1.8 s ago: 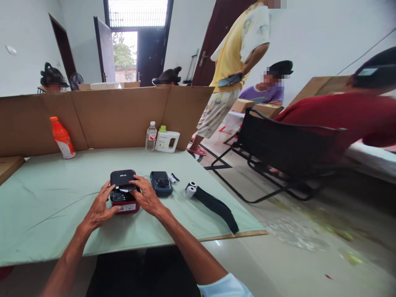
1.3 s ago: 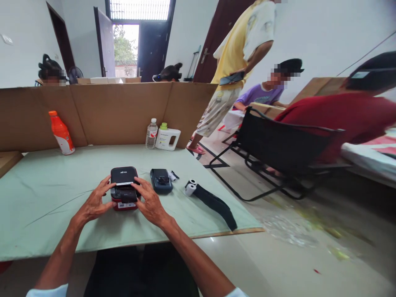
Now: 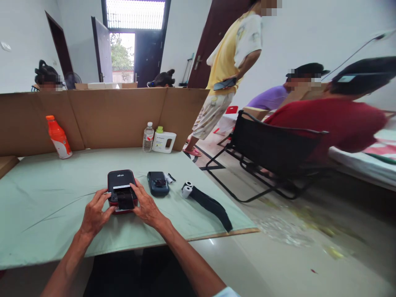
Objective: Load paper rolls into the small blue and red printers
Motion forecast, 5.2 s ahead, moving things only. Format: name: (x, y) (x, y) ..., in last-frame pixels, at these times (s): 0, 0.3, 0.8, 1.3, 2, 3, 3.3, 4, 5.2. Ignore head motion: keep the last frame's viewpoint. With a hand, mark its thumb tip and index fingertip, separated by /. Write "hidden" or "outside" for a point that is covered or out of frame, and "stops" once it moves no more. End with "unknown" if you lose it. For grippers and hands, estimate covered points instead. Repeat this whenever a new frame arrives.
red and black printer: (122, 191) (122, 191) (122, 191) (121, 190) (125, 179) stops
dark paper roll with black strip: (124, 196) (124, 196) (124, 196) (124, 196) (121, 186) (143, 170) (162, 176) (206, 196) (198, 170)
left hand: (113, 205)/(113, 195) (113, 204)/(113, 197) (110, 193)/(113, 189) (108, 174)/(112, 169) (112, 184)/(114, 177) (139, 184)/(140, 179) (152, 192)/(155, 189) (119, 189)/(117, 182) (192, 168)/(189, 172)
right hand: (132, 204)/(128, 183) (131, 205)/(128, 183) (131, 201)/(128, 178) (131, 197)/(123, 183) (130, 185)/(122, 184) (144, 168)/(143, 174) (166, 172)/(162, 179) (205, 195)/(202, 201) (214, 177)/(214, 182)

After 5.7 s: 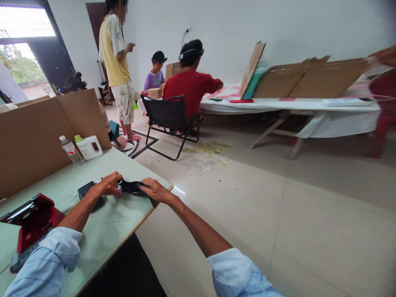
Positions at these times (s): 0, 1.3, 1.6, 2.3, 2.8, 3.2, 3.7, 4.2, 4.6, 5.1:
red and black printer: (34, 229) (34, 229) (34, 229) (40, 247) (43, 246) (47, 243) (50, 241) (51, 240) (51, 241) (34, 246)
left hand: (119, 194)/(124, 184) (111, 207)/(123, 184) (61, 228)/(64, 209) (34, 274)/(26, 252) (40, 269)/(34, 252) (39, 272)/(34, 255) (37, 274)/(40, 255) (37, 275)/(35, 251) (36, 276)/(34, 253) (14, 277)/(4, 257)

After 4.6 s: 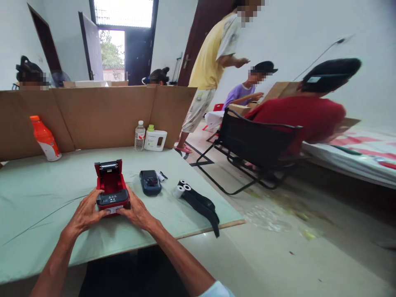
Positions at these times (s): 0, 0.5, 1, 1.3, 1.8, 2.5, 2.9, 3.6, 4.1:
red and black printer: (111, 191) (96, 187) stops
white paper roll with black strip: (178, 191) (178, 191) (178, 191) (179, 179) (181, 182) (161, 202) (159, 204) (151, 212) (153, 215)
left hand: (106, 209)/(106, 192) (102, 200)/(98, 183) (181, 185)/(181, 175) (180, 181)/(181, 175) (183, 185)/(189, 180) (164, 206)/(170, 198) (158, 216)/(169, 193) (153, 220)/(161, 201) (148, 212)/(167, 203)
right hand: (114, 210)/(118, 184) (115, 214)/(119, 186) (183, 207)/(179, 198) (185, 208)/(182, 199) (177, 206)/(178, 197) (168, 211)/(165, 202) (168, 208)/(160, 208) (169, 220)/(147, 213) (166, 219)/(147, 209)

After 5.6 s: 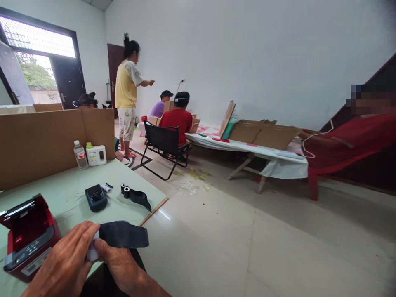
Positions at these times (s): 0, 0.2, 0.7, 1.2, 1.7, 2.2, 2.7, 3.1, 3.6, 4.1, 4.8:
white paper roll with black strip: (93, 246) (98, 241) (92, 247) (93, 246) (91, 248) (90, 255) (95, 259) (76, 261) (31, 235) (38, 239) (40, 242)
left hand: (84, 249)/(100, 227) (85, 245)/(104, 224) (83, 257)/(92, 226) (79, 252)/(98, 229) (84, 257)/(92, 229) (85, 264)/(92, 236) (85, 276)/(99, 247) (73, 269)/(77, 242) (28, 244)/(34, 234) (26, 248)/(35, 243) (22, 253)/(36, 247)
right hand: (96, 241)/(85, 249) (96, 237)/(86, 239) (97, 239)/(82, 246) (88, 239)/(84, 245) (93, 241)/(81, 250) (91, 248)/(83, 258) (89, 257)/(89, 250) (73, 261)/(74, 254) (34, 241)/(30, 237) (42, 240)/(36, 245) (47, 238)/(37, 246)

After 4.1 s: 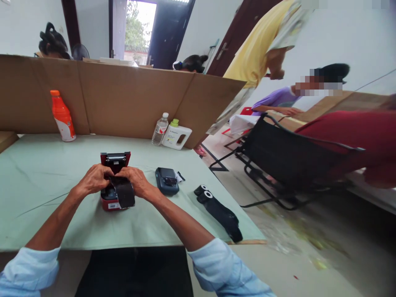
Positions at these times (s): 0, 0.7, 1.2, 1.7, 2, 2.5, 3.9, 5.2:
red and black printer: (116, 186) (116, 186) (116, 186) (115, 186) (117, 187) (116, 185) (81, 173) (79, 173)
white paper roll with black strip: (115, 178) (116, 181) (116, 189) (115, 196) (115, 203) (115, 195) (77, 182) (75, 180)
left hand: (110, 181)/(115, 181) (106, 182)/(114, 184) (98, 164)/(101, 157) (103, 171)/(108, 161) (102, 201)/(109, 176) (107, 202)/(106, 181) (82, 189)/(68, 167) (161, 189)/(162, 158)
right hand: (119, 182)/(114, 182) (123, 182)/(115, 183) (123, 185)/(114, 182) (122, 198)/(112, 192) (121, 201)/(113, 196) (123, 203)/(126, 177) (87, 192)/(95, 165) (170, 189)/(180, 174)

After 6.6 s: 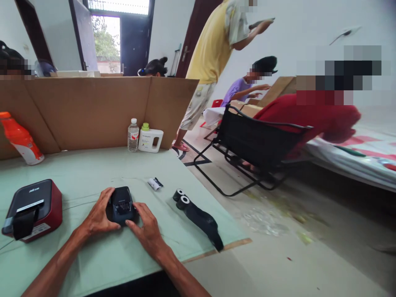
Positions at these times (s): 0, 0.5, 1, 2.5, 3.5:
left hand: (116, 224)/(116, 189) (109, 211)/(112, 191) (108, 190)/(114, 188) (117, 221)/(122, 202) (113, 213)/(114, 197)
right hand: (129, 219)/(130, 204) (132, 222)/(133, 206) (132, 223)/(134, 205) (131, 211)/(126, 201) (121, 227)/(129, 190)

